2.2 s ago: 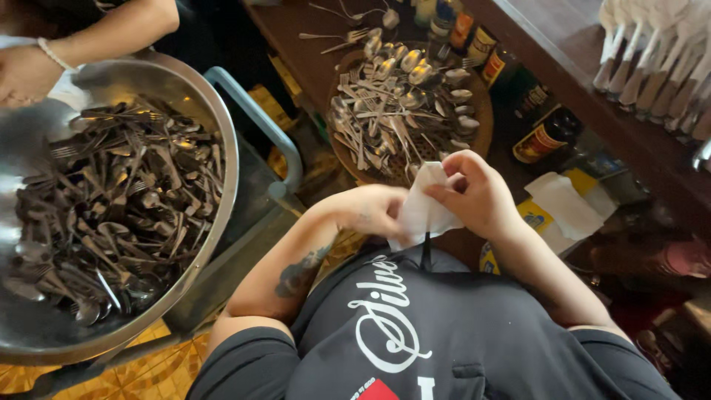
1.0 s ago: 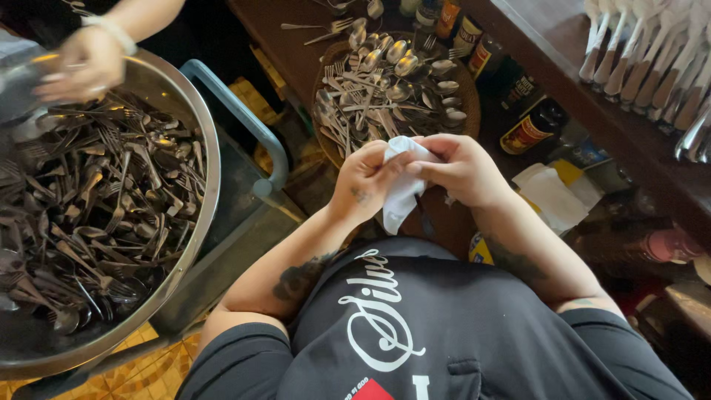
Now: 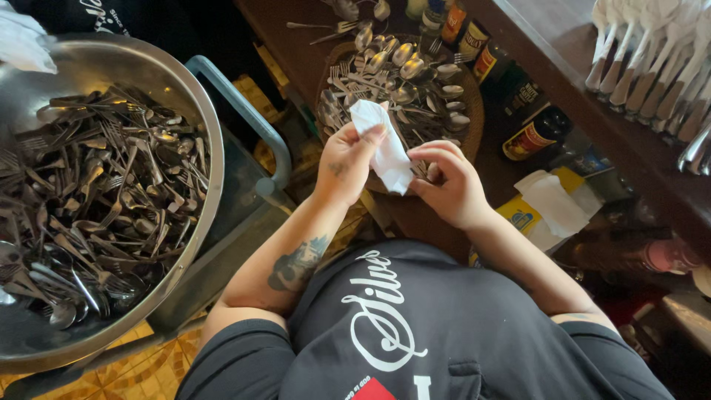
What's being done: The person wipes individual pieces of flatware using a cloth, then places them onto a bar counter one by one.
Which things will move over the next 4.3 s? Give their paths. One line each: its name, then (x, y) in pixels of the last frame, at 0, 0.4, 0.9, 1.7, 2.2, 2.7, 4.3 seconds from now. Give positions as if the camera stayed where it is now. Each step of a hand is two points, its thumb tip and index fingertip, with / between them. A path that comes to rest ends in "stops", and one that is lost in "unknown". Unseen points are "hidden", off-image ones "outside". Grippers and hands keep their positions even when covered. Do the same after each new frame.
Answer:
white paper napkin: (383, 144) (382, 141) (389, 136) (395, 140) (398, 141) (398, 124) (620, 152)
metal flatware set: (409, 167) (409, 165) (415, 161) (427, 180) (435, 177) (435, 172) (598, 206)
left hand: (376, 131)/(386, 119) (371, 124)/(383, 125) (385, 133)/(392, 113) (403, 155)/(414, 140) (419, 160)/(426, 153) (426, 154)/(434, 160) (581, 188)/(573, 199)
right hand: (415, 184)/(410, 156) (415, 170)/(416, 191) (426, 165)/(422, 183) (442, 183)/(442, 199) (450, 183)/(445, 205) (448, 186)/(442, 193) (600, 238)/(566, 248)

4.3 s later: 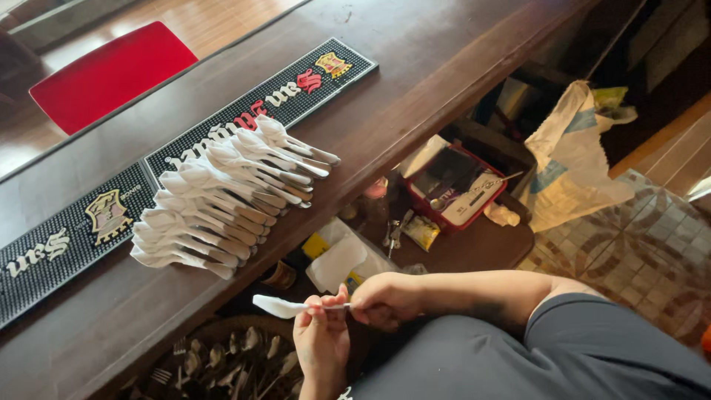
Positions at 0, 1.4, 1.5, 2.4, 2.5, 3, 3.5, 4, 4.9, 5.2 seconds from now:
white paper napkin: (282, 307) (288, 135) (285, 130) stops
metal flatware set: (328, 307) (310, 149) stops
left hand: (311, 308)/(321, 310) (308, 353)/(307, 340) (309, 365)/(307, 354) (329, 388)/(316, 375) (353, 397)/(318, 380) (346, 399)/(320, 379) outside/(325, 393) outside/(323, 389) (352, 390)/(331, 375) outside/(327, 399)
right hand: (355, 306)/(366, 329) (320, 163)/(317, 154) (315, 160)/(316, 148) (321, 147)/(326, 130) (324, 146)/(329, 131) (320, 147)/(326, 137) (325, 143)/(332, 137) (333, 146)/(339, 142) (342, 162)/(345, 157) (337, 164)/(340, 159)

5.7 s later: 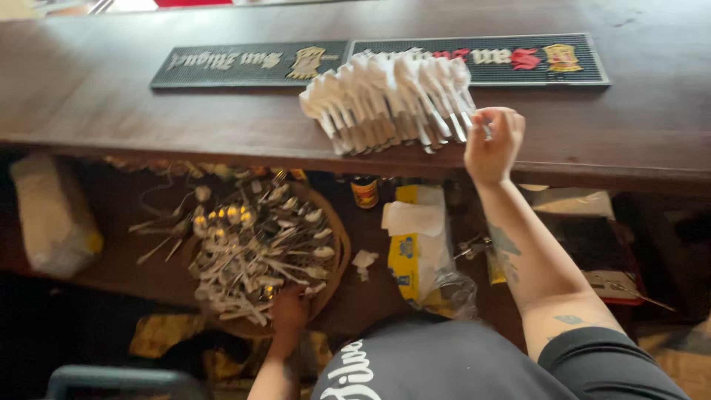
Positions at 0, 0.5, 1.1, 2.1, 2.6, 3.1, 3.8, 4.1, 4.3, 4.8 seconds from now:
metal spoon: hidden (323, 259) (372, 251) (399, 266) (484, 235) (485, 244) (486, 242) (484, 242) (478, 244) (476, 244)
metal fork: hidden hidden hidden (394, 258) (483, 232) (486, 241) (486, 239) (484, 239) (478, 241) (476, 242)
white paper napkin: (413, 218) (413, 218) (413, 218) (413, 218) (413, 218) (430, 220) (432, 218) (431, 218) (433, 217) (433, 202)
left hand: (307, 295)/(305, 287) (332, 260)/(327, 250) (260, 235)/(260, 224) (386, 229)/(388, 220) (414, 232)/(430, 213) (429, 227)/(428, 224) (428, 227)/(427, 220) (426, 221)/(426, 217) (428, 218)/(427, 216) (427, 207)/(426, 205)
right hand: (476, 119)/(480, 119) (369, 258)/(365, 236) (378, 273)/(369, 261) (403, 282)/(394, 273) (479, 259)/(470, 242) (483, 263)/(474, 247) (484, 261)/(474, 247) (482, 262)/(473, 247) (476, 261)/(466, 249) (471, 261)/(463, 255)

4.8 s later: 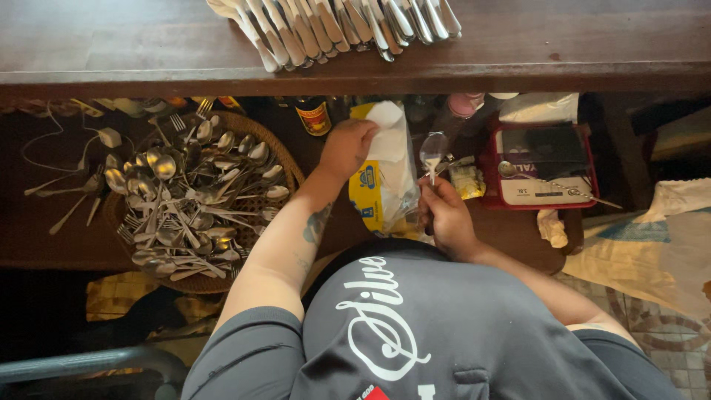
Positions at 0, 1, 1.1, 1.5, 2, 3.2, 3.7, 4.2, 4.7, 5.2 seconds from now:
metal spoon: (432, 169) (461, 144) (456, 146) (464, 151) (469, 154) (460, 159) (477, 131) (472, 134) (498, 135) (474, 135)
metal fork: (432, 167) (463, 145) (458, 147) (466, 151) (471, 154) (462, 160) (479, 132) (474, 135) (500, 137) (476, 137)
white paper napkin: (384, 124) (407, 181) (402, 183) (417, 185) (416, 188) (410, 190) (433, 173) (391, 163) (363, 145) (405, 175)
left hand: (377, 132)/(376, 130) (374, 189)/(344, 141) (379, 197)/(353, 144) (382, 208)/(360, 147) (378, 202)/(357, 146) (384, 202)/(399, 170) (353, 161)/(348, 132) (359, 144)/(374, 132) (345, 144)/(357, 132) (377, 160)/(404, 147)
right hand: (428, 187)/(419, 183) (420, 184)/(417, 170) (417, 189)/(412, 172) (418, 192)/(422, 177) (424, 189)/(427, 175) (415, 189)/(417, 177) (432, 177)/(436, 150) (437, 177)/(435, 167) (444, 184)/(452, 174) (425, 181)/(432, 171)

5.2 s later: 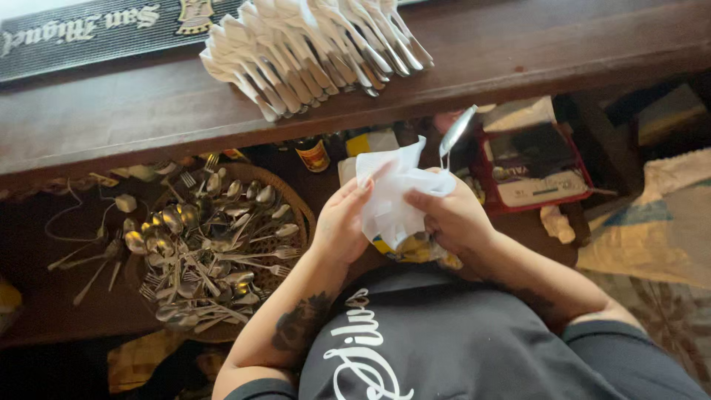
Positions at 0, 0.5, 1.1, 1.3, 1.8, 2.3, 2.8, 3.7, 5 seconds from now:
metal spoon: (448, 150) (450, 149) (458, 141) (455, 140) (431, 161) (428, 150) (365, 234) (360, 184) (420, 171)
metal fork: (450, 151) (452, 150) (460, 142) (457, 141) (433, 162) (431, 150) (365, 234) (360, 184) (418, 169)
white paper napkin: (394, 194) (402, 195) (364, 192) (327, 186) (386, 203) (377, 201) (225, 239) (244, 253) (300, 208)
left hand: (365, 184)/(388, 170) (372, 191)/(392, 172) (340, 201)/(330, 145) (298, 176)/(285, 141) (364, 199)/(356, 155) (343, 186)/(339, 152) (198, 250)/(195, 227) (218, 260)/(215, 239) (272, 208)/(277, 191)
right hand: (412, 197)/(417, 187) (416, 191)/(407, 181) (426, 183)/(423, 179) (433, 192)/(433, 178) (402, 214)/(405, 195) (404, 198)/(411, 181) (381, 255)/(375, 234) (367, 186)/(358, 171) (426, 188)/(425, 186)

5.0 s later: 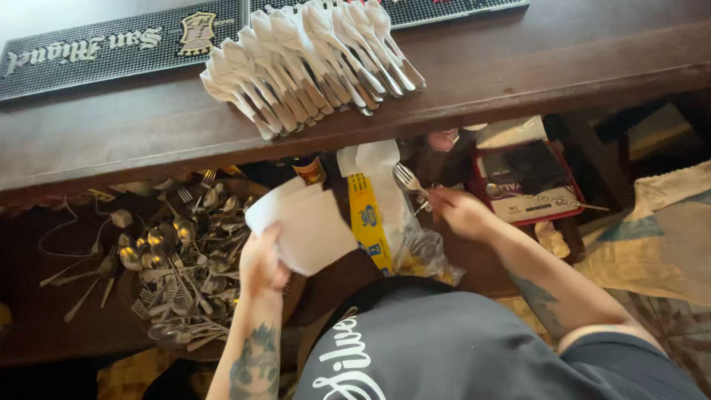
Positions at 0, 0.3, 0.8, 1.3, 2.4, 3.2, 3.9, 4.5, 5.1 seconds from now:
metal spoon: (420, 189) (402, 226) (402, 226) (394, 251) (390, 253) (428, 269) (459, 273) (460, 267) (443, 246)
metal fork: (418, 187) (402, 226) (400, 224) (394, 251) (390, 253) (428, 269) (459, 273) (460, 267) (443, 246)
white paper napkin: (302, 226) (338, 195) (393, 223) (384, 246) (374, 249) (406, 263) (455, 250) (456, 247) (440, 228)
left hand: (275, 225)/(279, 209) (321, 194)/(327, 172) (356, 202)/(379, 182) (391, 215)/(400, 200) (382, 236)/(379, 173) (414, 255)/(420, 188) (452, 228)/(460, 218) (417, 273)/(426, 270) (423, 217)/(428, 215)
right hand: (427, 206)/(425, 203) (429, 250)/(406, 234) (420, 242)/(397, 229) (398, 273)/(393, 257) (414, 242)/(383, 219) (423, 237)/(437, 233) (478, 227)/(484, 223) (490, 230)/(499, 223) (463, 229)/(465, 205)

